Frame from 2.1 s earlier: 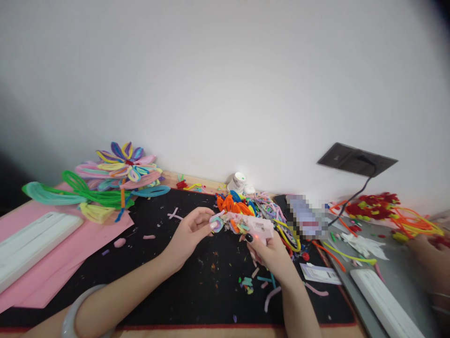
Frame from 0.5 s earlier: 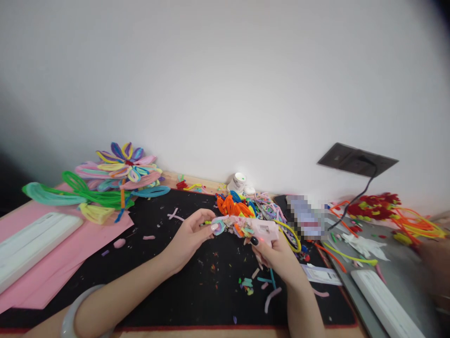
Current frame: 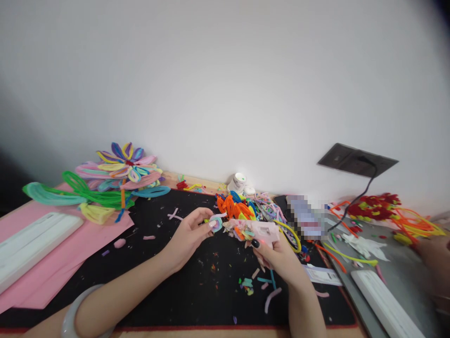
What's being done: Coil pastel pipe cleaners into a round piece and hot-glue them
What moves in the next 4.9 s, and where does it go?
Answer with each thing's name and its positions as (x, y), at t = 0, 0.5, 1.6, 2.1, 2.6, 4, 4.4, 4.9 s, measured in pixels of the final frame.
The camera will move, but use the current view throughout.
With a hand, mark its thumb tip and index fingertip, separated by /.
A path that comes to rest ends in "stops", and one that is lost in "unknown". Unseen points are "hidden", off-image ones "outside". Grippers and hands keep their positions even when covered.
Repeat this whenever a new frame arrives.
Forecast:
pink hot glue gun: (259, 231) (252, 236) (254, 235) (250, 239) (236, 242) (232, 251) stops
round pastel pipe cleaner coil: (216, 223) (215, 222) (215, 222) (215, 221) (208, 214) (223, 242) (222, 240) (221, 238)
left hand: (217, 222)/(214, 219) (216, 220)/(212, 216) (216, 220)/(213, 216) (215, 220)/(212, 215) (209, 213)/(205, 209) (228, 240)/(224, 232) (227, 237)/(223, 233) (225, 235)/(222, 231)
right hand: (250, 240)/(256, 248) (248, 246)/(254, 248) (247, 245)/(251, 246) (247, 251)/(248, 249) (250, 256)/(239, 245) (240, 236)/(236, 240) (239, 235)/(235, 241) (239, 235)/(232, 236)

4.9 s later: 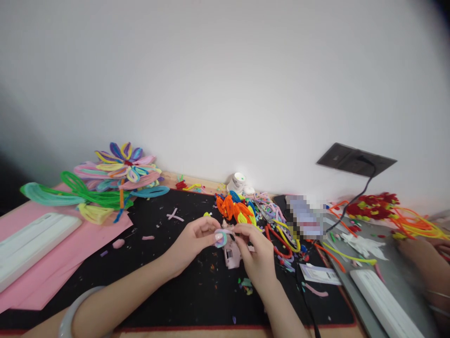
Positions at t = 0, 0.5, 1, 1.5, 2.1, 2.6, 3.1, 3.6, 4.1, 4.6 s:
round pastel pipe cleaner coil: (220, 238) (219, 239) (219, 236) (217, 230) (214, 226) (214, 227) (216, 229) (219, 228) stops
left hand: (224, 235)/(221, 231) (224, 235)/(221, 232) (223, 233)/(220, 230) (219, 227)/(216, 224) (215, 223)/(213, 220) (216, 224)/(213, 222) (217, 225)/(214, 224) (214, 222)/(215, 223) (212, 219)/(217, 218) (210, 215)/(213, 213)
right hand: (238, 235)/(231, 236) (238, 235)/(229, 235) (237, 235)/(229, 236) (231, 239)/(225, 235) (224, 241)/(219, 230) (221, 239)/(219, 228) (222, 237)/(220, 229) (227, 236)/(225, 230) (230, 237)/(229, 230) (230, 237)/(230, 230)

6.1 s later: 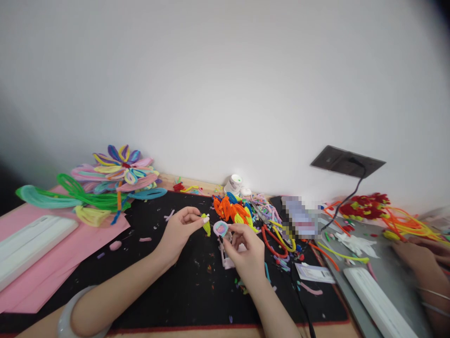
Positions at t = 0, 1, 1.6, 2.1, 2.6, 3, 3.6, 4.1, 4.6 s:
left hand: (207, 218)/(201, 214) (204, 212)/(195, 222) (202, 209)/(192, 218) (211, 218)/(213, 222) (215, 223)/(217, 234) (210, 218)/(208, 226) (207, 219)/(201, 225) (214, 224)/(212, 236) (212, 221)/(207, 234)

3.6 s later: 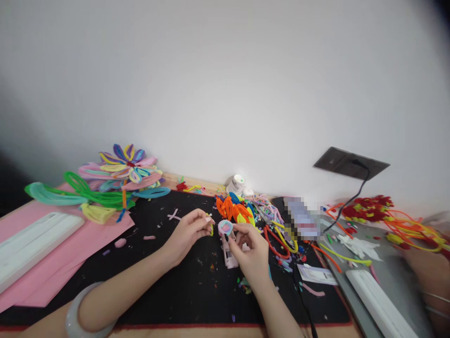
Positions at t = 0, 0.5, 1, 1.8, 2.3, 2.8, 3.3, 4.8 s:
left hand: (211, 218)/(205, 224) (218, 223)/(215, 235) (216, 221)/(211, 233) (215, 218)/(216, 229) (217, 221)/(213, 236) (210, 213)/(208, 224) stops

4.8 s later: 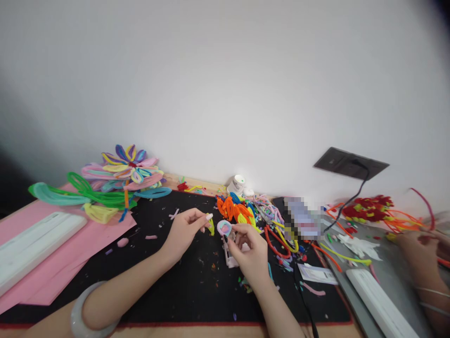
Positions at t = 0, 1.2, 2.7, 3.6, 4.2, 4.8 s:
pink hot glue gun: (229, 253) (229, 253) (233, 247) (254, 229) stops
round pastel pipe cleaner coil: (224, 227) (225, 228) (215, 216) (217, 223) stops
left hand: (210, 214)/(208, 222) (214, 218)/(202, 218) (215, 217)/(214, 211) (219, 222)/(218, 217) stops
right hand: (232, 238)/(232, 232) (232, 238)/(232, 231) (255, 260)/(239, 241) (247, 237)/(245, 235) (247, 237)/(252, 244) (247, 240)/(252, 247)

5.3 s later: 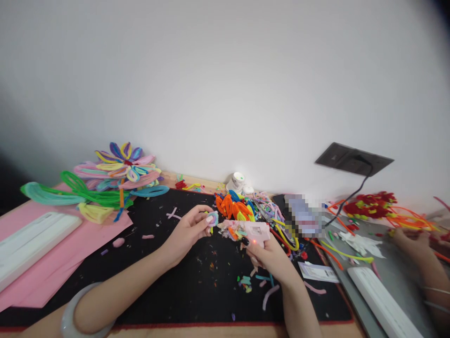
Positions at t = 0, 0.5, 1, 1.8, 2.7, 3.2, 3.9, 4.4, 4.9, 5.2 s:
pink hot glue gun: (249, 231) (252, 228) (250, 230) (251, 229) (250, 231) (245, 231) (229, 256) stops
round pastel pipe cleaner coil: (212, 218) (214, 221) (213, 218) (213, 219) (213, 219) (202, 207) (205, 211) (208, 214) (211, 218) (211, 218)
left hand: (215, 218)/(214, 214) (217, 220)/(215, 217) (214, 217)/(213, 214) (213, 218)/(213, 214) (214, 218)/(213, 216) (204, 207)/(201, 204) (208, 209)/(204, 206) (210, 213)/(208, 210) (214, 217)/(211, 214) (214, 218)/(211, 216)
right hand: (243, 242)/(246, 245) (246, 237)/(250, 245) (243, 241)/(250, 248) (244, 239)/(246, 242) (244, 242)/(248, 246) (243, 245)/(240, 239) (259, 234)/(255, 232) (279, 214)/(275, 215) (279, 214)/(277, 214) (286, 206)/(283, 209)

